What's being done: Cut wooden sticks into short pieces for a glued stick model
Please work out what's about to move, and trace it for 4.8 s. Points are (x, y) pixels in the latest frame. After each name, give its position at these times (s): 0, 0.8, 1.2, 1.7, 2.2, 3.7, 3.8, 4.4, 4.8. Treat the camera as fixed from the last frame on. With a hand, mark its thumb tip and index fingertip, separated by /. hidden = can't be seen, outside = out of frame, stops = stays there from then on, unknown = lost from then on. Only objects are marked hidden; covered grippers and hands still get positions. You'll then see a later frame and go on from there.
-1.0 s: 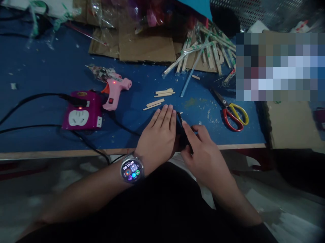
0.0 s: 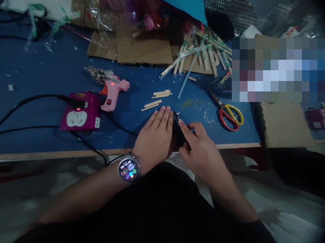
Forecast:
red and black utility knife: (180, 131) (179, 130) (178, 129) (178, 128) (179, 129) (177, 126) stops
right hand: (184, 140)/(177, 119) (184, 140)/(177, 120) (184, 140)/(176, 119) (185, 139)/(176, 119) (185, 136)/(175, 116) (185, 133)/(177, 115) stops

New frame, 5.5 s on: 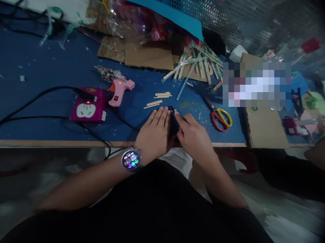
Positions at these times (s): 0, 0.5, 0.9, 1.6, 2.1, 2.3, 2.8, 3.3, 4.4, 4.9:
red and black utility knife: (175, 122) (176, 120) (177, 124) (176, 122) (176, 118) (191, 115) (199, 111) hidden (201, 109) (201, 109)
thin wooden stick: hidden hidden (177, 109) (176, 109) (174, 107) (173, 107) (172, 109) (183, 100) (177, 111) (176, 113)
left hand: (175, 133)/(170, 111) (174, 130)/(172, 110) (174, 131)/(172, 110) (174, 131)/(172, 110) (175, 129)/(171, 107) (174, 130)/(170, 108) (166, 110)/(163, 113) (173, 102)/(168, 106) (174, 111)/(167, 119) (173, 112)/(167, 120)
right hand: (181, 127)/(174, 113) (181, 125)/(175, 110) (181, 130)/(177, 115) (181, 131)/(174, 115) (180, 124)/(174, 110) (191, 119)/(186, 103) (200, 116)/(197, 103) (195, 101)/(190, 111) (179, 108)/(182, 118) (177, 112)/(182, 124)

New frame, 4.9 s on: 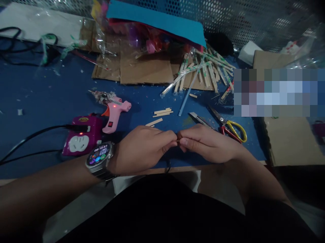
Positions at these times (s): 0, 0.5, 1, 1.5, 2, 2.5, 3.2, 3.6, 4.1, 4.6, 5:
scissors with red and yellow handles: (226, 125) (226, 125) (226, 125) (236, 127) (194, 112) (188, 127) (188, 130) (189, 130) (189, 127) (187, 125) (188, 124)
thin wooden stick: (178, 140) (179, 144) (170, 121) (164, 113) (156, 108) (160, 113) (161, 111) (161, 111) (162, 113) (162, 110) (162, 110)
left hand: (174, 140)/(169, 147) (177, 145)/(169, 152) (164, 124)/(168, 134) (164, 116)/(162, 131) (158, 115)/(160, 125) (162, 116)/(164, 123) (160, 114)/(167, 125) (159, 115)/(166, 126) (161, 116)/(166, 126) (160, 112)/(165, 125) (160, 111)/(164, 125)
right hand: (179, 143)/(186, 155) (180, 144)/(190, 155) (232, 126)/(230, 124) (238, 133)/(244, 119) (204, 150)/(182, 103) (203, 163)/(176, 123) (190, 146)/(173, 126) (189, 149)/(176, 126) (194, 143)/(177, 122) (196, 139)/(176, 128) (198, 137)/(176, 129)

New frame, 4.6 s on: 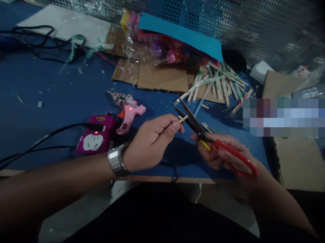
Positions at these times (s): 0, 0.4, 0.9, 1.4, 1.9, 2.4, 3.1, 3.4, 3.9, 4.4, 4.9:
scissors with red and yellow handles: (206, 138) (207, 137) (207, 137) (212, 134) (219, 132) (222, 120) (220, 125) (215, 138) stops
thin wooden stick: (182, 120) (182, 120) (182, 120) (181, 122) (176, 120) (176, 121) (182, 124) (181, 124) (180, 132) (183, 134) (181, 125)
tiny wooden offcut: hidden hidden hidden (190, 112) (198, 108) (194, 110) (190, 111) stops
left hand: (182, 122)/(182, 135) (182, 122)/(181, 135) (183, 123)/(181, 136) (184, 125)/(183, 136) (177, 119)/(181, 133) (180, 122)/(183, 120) (187, 126)/(180, 138) (184, 125)/(181, 141) (184, 130)/(182, 144) (185, 131)/(181, 147) (182, 129)/(184, 136)
right hand: (214, 153)/(194, 139) (217, 151)/(192, 140) (224, 151)/(194, 141) (227, 145)/(195, 135) (237, 144)/(200, 133) (212, 129)/(214, 109) (216, 134)/(209, 114) (211, 152)/(201, 126) (210, 153)/(197, 129) stops

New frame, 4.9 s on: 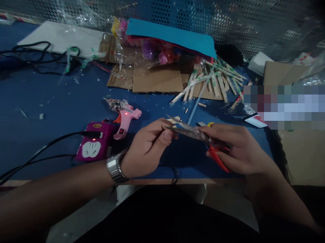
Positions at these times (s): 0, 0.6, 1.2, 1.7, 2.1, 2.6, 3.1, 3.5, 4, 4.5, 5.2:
scissors with red and yellow handles: (207, 139) (207, 142) (205, 140) (206, 137) (207, 132) (236, 124) (236, 130) (237, 135) stops
thin wooden stick: (174, 127) (175, 131) (175, 132) (172, 127) (173, 125) (177, 139) (179, 147) (190, 149) (190, 145) hidden hidden
left hand: (174, 131)/(178, 138) (177, 133)/(179, 138) (177, 132)/(181, 139) (172, 129)/(178, 139) (174, 131)/(181, 134) (182, 154)/(191, 148) (178, 145)/(173, 146) (195, 156)/(190, 144) (162, 121)/(182, 132) (166, 139)/(162, 135) (156, 143)/(154, 141)
right hand: (206, 150)/(194, 130) (209, 153)/(194, 130) (207, 149)/(192, 129) (206, 148)/(194, 127) (208, 139)/(198, 122) (233, 129)/(239, 119) unknown

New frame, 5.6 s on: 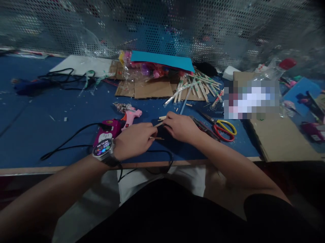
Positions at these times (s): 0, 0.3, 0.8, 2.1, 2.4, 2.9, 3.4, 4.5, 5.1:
red and black utility knife: (206, 130) (206, 130) (206, 130) (206, 130) (201, 124) (203, 114) hidden (205, 111) (205, 111)
thin wooden stick: (158, 138) (158, 138) (158, 138) (158, 138) (158, 138) (158, 138) (167, 126) (173, 129) (172, 129)
thin wooden stick: (159, 124) (160, 127) (161, 129) (191, 109) stops
left hand: (153, 138)/(153, 138) (153, 140)/(153, 141) (153, 140)/(151, 141) (160, 126)/(159, 127) (160, 126)/(159, 127) (159, 126)/(162, 123) (160, 126)/(158, 126) (155, 123)/(153, 123) (166, 117)/(165, 114)
right hand: (165, 126)/(163, 124) (163, 126)/(162, 125) (169, 132)/(166, 132) (195, 111)/(192, 109) (201, 129)/(200, 120) (203, 119)/(200, 110) (190, 109)/(185, 106) (178, 129)/(176, 126) (177, 132)/(176, 132)

